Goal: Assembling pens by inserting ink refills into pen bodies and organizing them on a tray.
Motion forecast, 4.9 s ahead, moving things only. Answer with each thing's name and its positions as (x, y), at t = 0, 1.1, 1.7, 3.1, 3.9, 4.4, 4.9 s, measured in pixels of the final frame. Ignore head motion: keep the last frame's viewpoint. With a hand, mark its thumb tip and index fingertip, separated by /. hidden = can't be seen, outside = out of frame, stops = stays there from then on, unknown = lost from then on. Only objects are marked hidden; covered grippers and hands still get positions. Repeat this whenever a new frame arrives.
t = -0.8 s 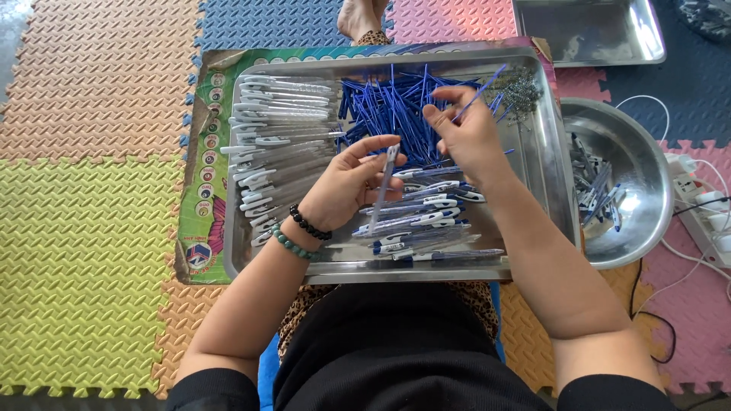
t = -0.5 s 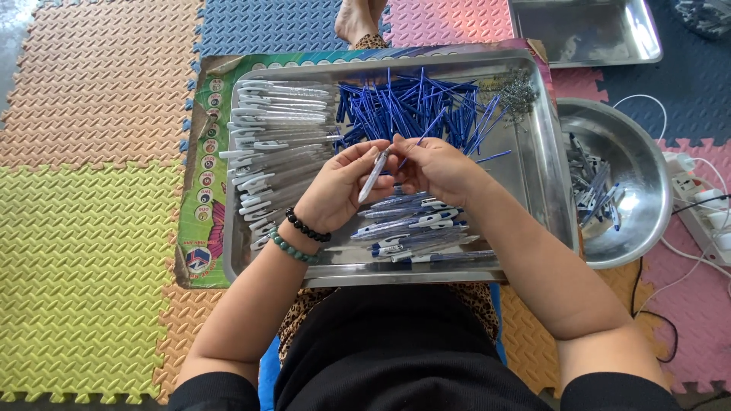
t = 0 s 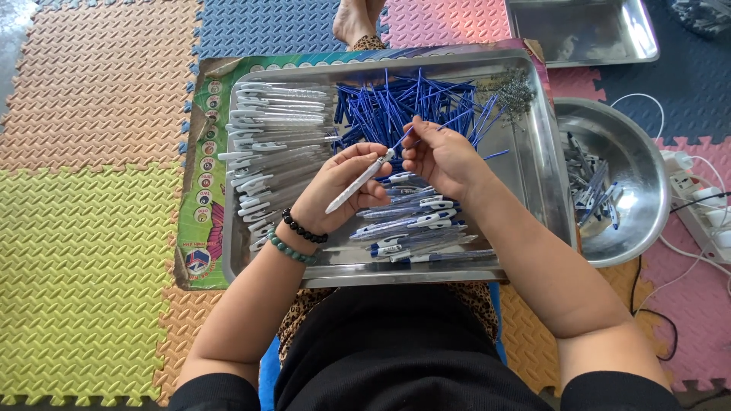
clear pen body with white clip: (358, 184) (347, 178) (341, 193) (287, 218) hidden hidden hidden
blue ink refill: (411, 130) (412, 136) (568, 75) (492, 105) (476, 86) (468, 96) (433, 133)
clear pen with white and blue clip: (430, 173) (430, 173) (430, 173) (430, 173) (428, 172) (397, 158) (377, 169)
left hand: (370, 155)/(382, 147) (362, 153)/(375, 148) (341, 155)/(342, 114) (296, 212)/(290, 187) (391, 187)/(391, 175) (375, 143)/(375, 132) (361, 136)/(361, 113)
right hand: (420, 115)/(407, 128) (425, 117)/(416, 130) (580, 54)/(571, 66) (467, 82)/(458, 100) (438, 108)/(450, 110) (420, 116)/(429, 112) (392, 146)/(399, 135)

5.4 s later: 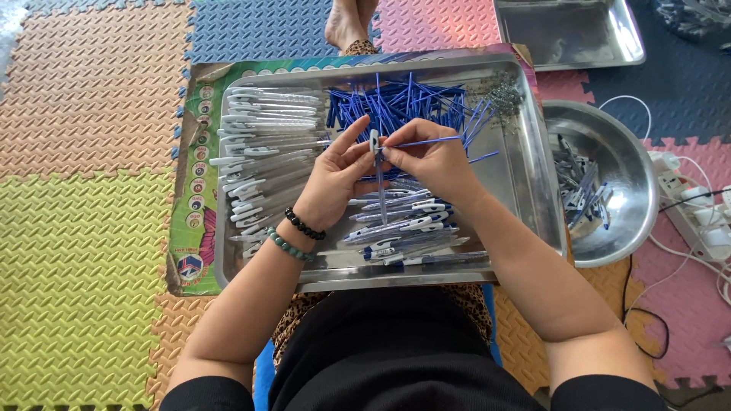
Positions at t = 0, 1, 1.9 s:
right hand: (382, 155)/(385, 145) (383, 164)/(389, 157) (385, 165)/(393, 158)

